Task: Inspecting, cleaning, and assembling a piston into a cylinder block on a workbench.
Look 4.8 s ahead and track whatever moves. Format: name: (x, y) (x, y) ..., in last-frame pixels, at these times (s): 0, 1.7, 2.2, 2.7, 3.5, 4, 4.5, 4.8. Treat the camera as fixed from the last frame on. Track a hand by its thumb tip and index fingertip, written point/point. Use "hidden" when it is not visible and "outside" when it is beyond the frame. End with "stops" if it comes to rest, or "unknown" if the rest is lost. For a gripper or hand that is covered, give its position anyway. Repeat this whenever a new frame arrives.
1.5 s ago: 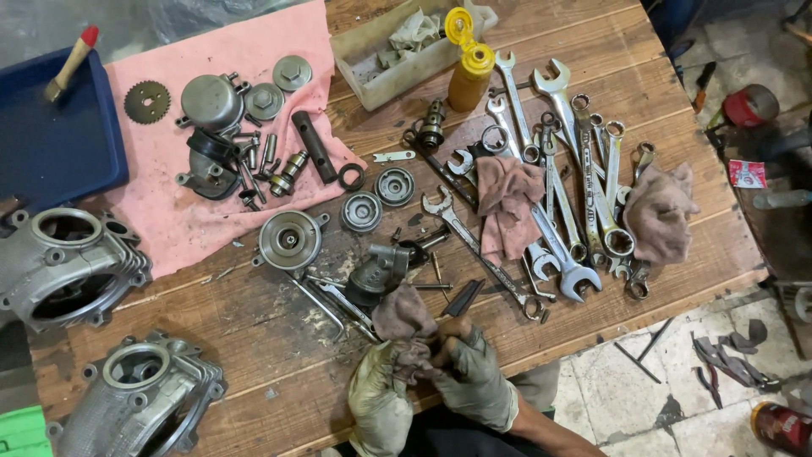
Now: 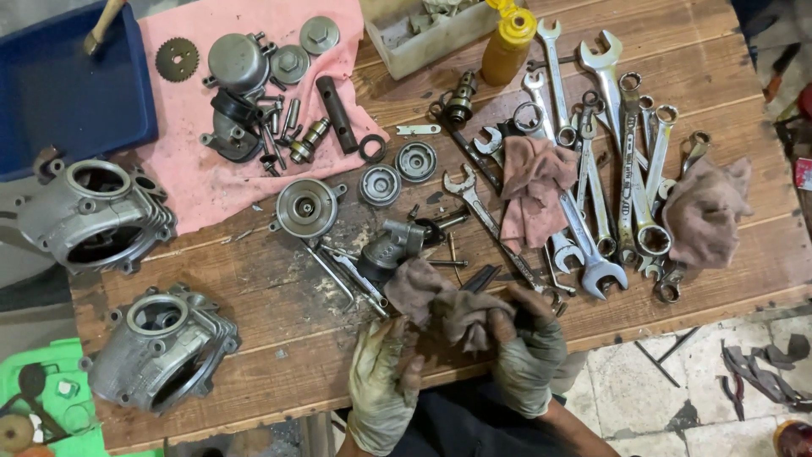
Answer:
dirty gray-brown rag: (450, 308) (485, 256) (486, 257) (490, 257) stops
right hand: (499, 312)/(516, 292) (462, 294)/(476, 264) (464, 293)/(478, 262) (469, 299)/(480, 274) (425, 301)/(427, 298) (431, 298)/(437, 297) (428, 298)/(427, 297) (431, 297)/(431, 299)

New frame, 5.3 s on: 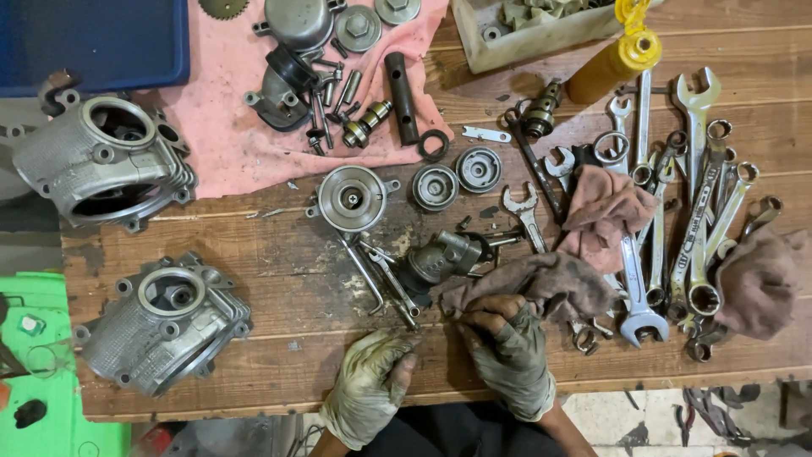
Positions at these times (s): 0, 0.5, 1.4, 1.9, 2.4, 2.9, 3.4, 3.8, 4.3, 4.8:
gray metal intake elbow with flange: (435, 261) (435, 261) (435, 261) (435, 261) (435, 261) (435, 261) (459, 255) (447, 240) (454, 275) (441, 297)
small round metal cap: (478, 169) (478, 169) (478, 169) (478, 169) (478, 169) (491, 159) (475, 148) stops
left hand: (409, 353)/(419, 338) (410, 358)/(412, 344) (388, 319)/(344, 264) (382, 289)/(322, 241) (433, 217)/(408, 147) (489, 132)/(493, 113) (436, 246)/(459, 218) (454, 264)/(444, 214) (480, 304)/(462, 252) (469, 323)/(450, 274)
right hand: (463, 319)/(468, 321) (464, 319)/(469, 321) (466, 320)/(467, 322) (466, 321)/(469, 324) (469, 327)/(476, 327) (471, 328)/(476, 326) (465, 329)/(470, 328) (470, 328)/(468, 329) (504, 341)/(511, 335) (490, 349)/(473, 343)

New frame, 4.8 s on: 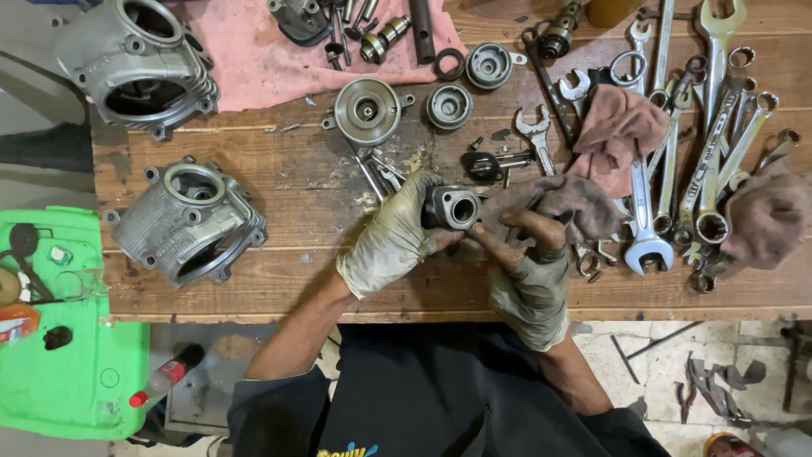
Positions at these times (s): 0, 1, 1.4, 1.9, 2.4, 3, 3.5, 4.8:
gray metal intake elbow with flange: (449, 208) (417, 221) (416, 217) (423, 212) (444, 243) (438, 245) (433, 235) (431, 209)
left hand: (475, 231)/(459, 185) (431, 236)/(416, 195) (432, 233)/(417, 192) (438, 230)/(424, 184) (439, 267)/(446, 189) (437, 270)/(450, 197) (444, 261)/(439, 185) (427, 233)/(414, 162)
right hand: (494, 246)/(478, 235) outside outside (637, 53)/outside (477, 222)/(448, 221) (470, 231)/(442, 236) (480, 248)/(449, 249) (444, 242)/(420, 231)

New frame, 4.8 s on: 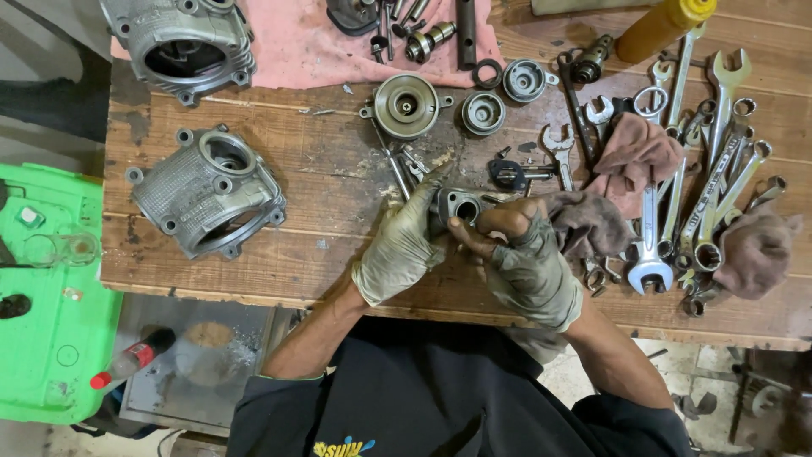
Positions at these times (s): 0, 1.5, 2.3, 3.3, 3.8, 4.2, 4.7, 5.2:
left hand: (453, 231)/(450, 161) (459, 239)/(447, 159) (478, 242)/(469, 176) (474, 236)/(458, 169) (462, 243)/(461, 188) (461, 247)/(445, 167) (455, 228)/(444, 160) (464, 229)/(443, 157)
right hand: (475, 240)/(458, 226) (482, 230)/(471, 196) (488, 237)/(462, 205) (491, 244)/(474, 220) (462, 237)/(455, 209) (474, 249)/(472, 216) (460, 249)/(450, 209) (483, 248)/(469, 210)

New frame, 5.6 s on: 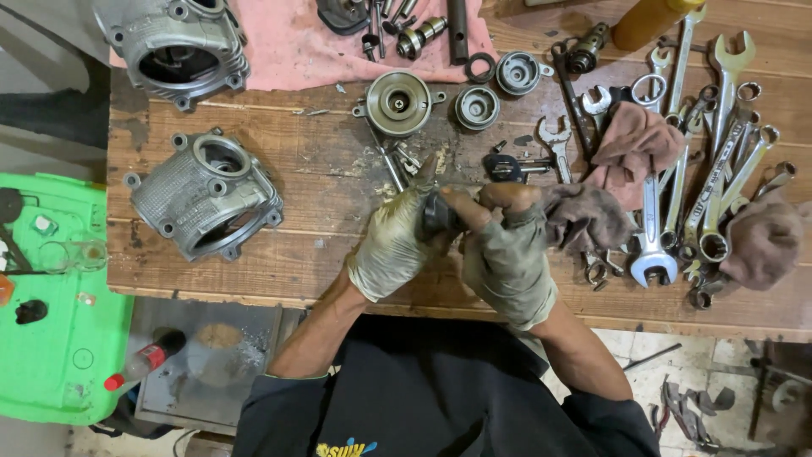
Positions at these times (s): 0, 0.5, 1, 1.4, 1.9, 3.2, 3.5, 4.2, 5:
gray metal intake elbow with flange: (438, 213) (428, 189) (440, 195) (436, 199) (436, 198) (431, 206) (419, 198) (425, 197) (427, 196)
left hand: (457, 220)/(445, 149) (442, 184)/(425, 154) (455, 213)/(440, 167) (449, 223)/(425, 149) (451, 214)/(424, 152) (446, 213)/(414, 171) (451, 214)/(406, 171) (451, 213)/(416, 171) (445, 202)/(414, 167)
right hand: (469, 227)/(447, 193) (477, 234)/(450, 219) (479, 229)/(445, 210) (474, 220)/(446, 186) (491, 231)/(466, 206) (478, 215)/(468, 196) (471, 223)/(458, 199) (464, 228)/(428, 202) (451, 238)/(416, 205)

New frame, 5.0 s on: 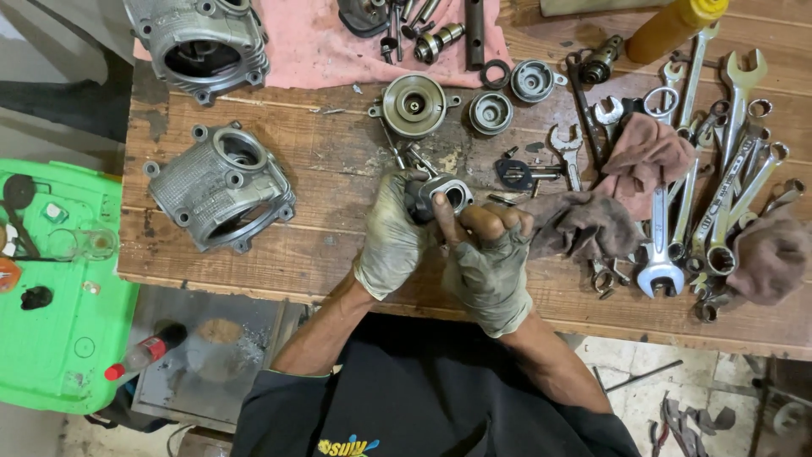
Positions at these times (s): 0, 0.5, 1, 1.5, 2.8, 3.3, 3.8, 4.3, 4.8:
gray metal intake elbow with flange: (438, 198) (434, 198) (428, 198) (424, 187) (453, 153) (543, 27) (561, 34) (564, 38) (567, 38)
left hand: (456, 205)/(426, 169) (460, 210)/(427, 166) (453, 206)/(420, 165) (429, 185)/(427, 159) (475, 175)/(456, 124) (529, 51)/(530, 11) (538, 5)/(559, 9) (529, 32)/outside (548, 50)/(562, 14)
right hand: (461, 239)/(429, 205) (478, 243)/(451, 207) (480, 241)/(466, 209) (514, 226)/(506, 189) (529, 249)/(542, 223) (533, 251)/(540, 228) (527, 256)/(534, 231) (527, 253)/(528, 225) (522, 251)/(522, 221)

